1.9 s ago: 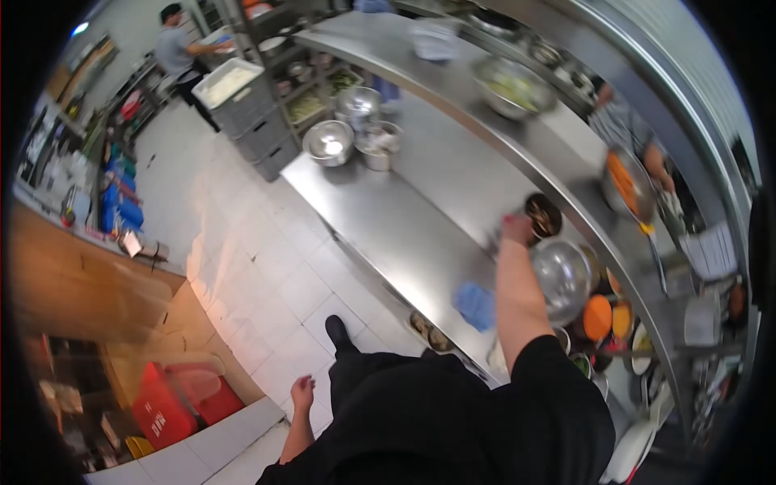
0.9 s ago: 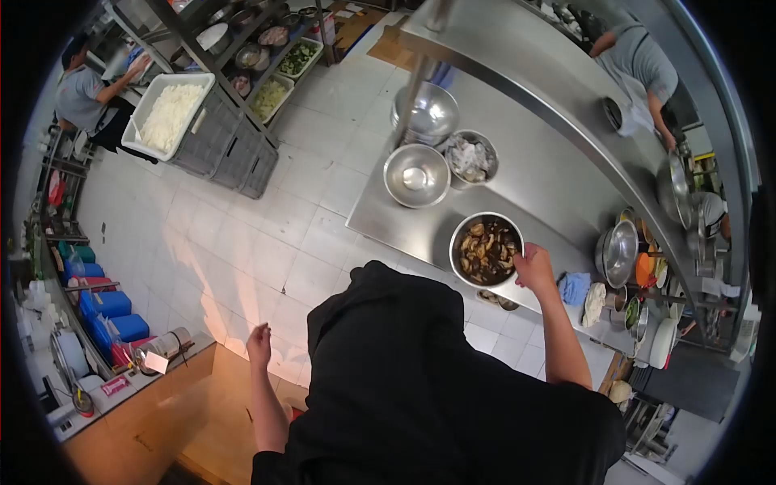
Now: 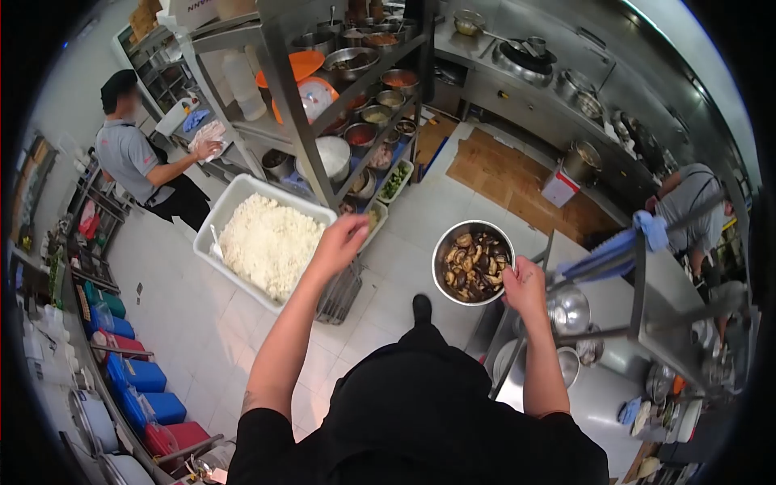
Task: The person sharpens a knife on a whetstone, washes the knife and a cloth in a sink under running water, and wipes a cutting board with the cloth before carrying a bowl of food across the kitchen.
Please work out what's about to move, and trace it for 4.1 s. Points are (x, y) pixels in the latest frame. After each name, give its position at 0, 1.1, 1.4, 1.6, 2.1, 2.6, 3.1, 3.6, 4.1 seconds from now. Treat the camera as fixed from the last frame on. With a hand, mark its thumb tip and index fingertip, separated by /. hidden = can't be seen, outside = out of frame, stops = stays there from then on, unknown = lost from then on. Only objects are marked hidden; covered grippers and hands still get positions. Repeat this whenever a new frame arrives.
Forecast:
deep steel pot of mushrooms: (473, 262) (445, 44) (404, 15) (360, 31) (358, 48) (356, 63) (356, 63) hidden hidden
shallow steel bowl of mushrooms: (352, 62) (360, 42) (376, 71) (386, 98) (365, 41) (347, 45) (347, 45) hidden hidden
left hand: (365, 233)/(366, 222) (356, 60)/(354, 53) (361, 99)/(365, 86) (365, 128)/(372, 113) (357, 61)/(360, 51) (363, 56)/(361, 44) (382, 329)/(368, 329) (427, 464)/(423, 470) (476, 431)/(478, 433)
right hand: (510, 269)/(510, 276) (470, 34)/(469, 38) (428, 5)/(427, 11) (380, 18)/(385, 23) (377, 44)/(378, 55) (447, 120)/(448, 128) (426, 202)/(428, 202) (385, 283)/(388, 281) (273, 417)/(274, 416)

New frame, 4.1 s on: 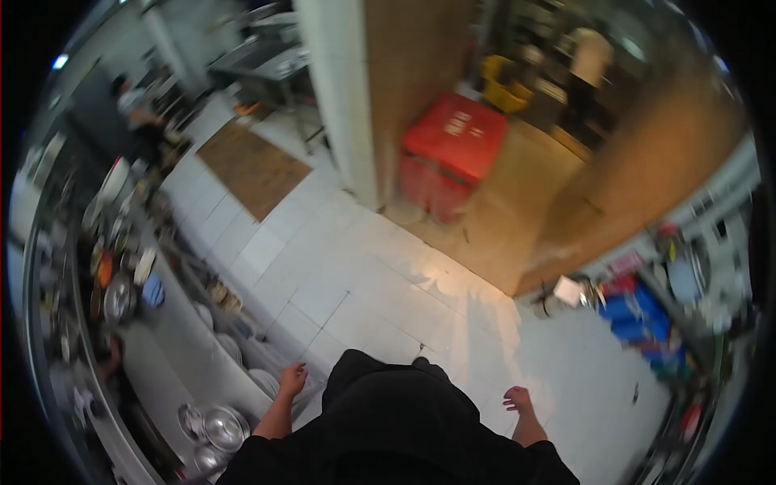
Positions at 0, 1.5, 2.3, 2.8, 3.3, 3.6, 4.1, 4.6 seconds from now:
left hand: (307, 372)/(304, 364) (279, 265)/(281, 274) (170, 205)/(170, 209) (152, 190)/(153, 192) (125, 208)/(120, 212) (123, 209)/(119, 214) (141, 172)/(135, 177) (131, 184)/(123, 189)
right hand: (506, 394)/(504, 394) (244, 141)/(242, 142) (241, 131)/(243, 133) (189, 126)/(190, 126) (201, 123)/(203, 123) (186, 133)/(189, 132) (119, 154)/(120, 155) (117, 165)/(116, 165)

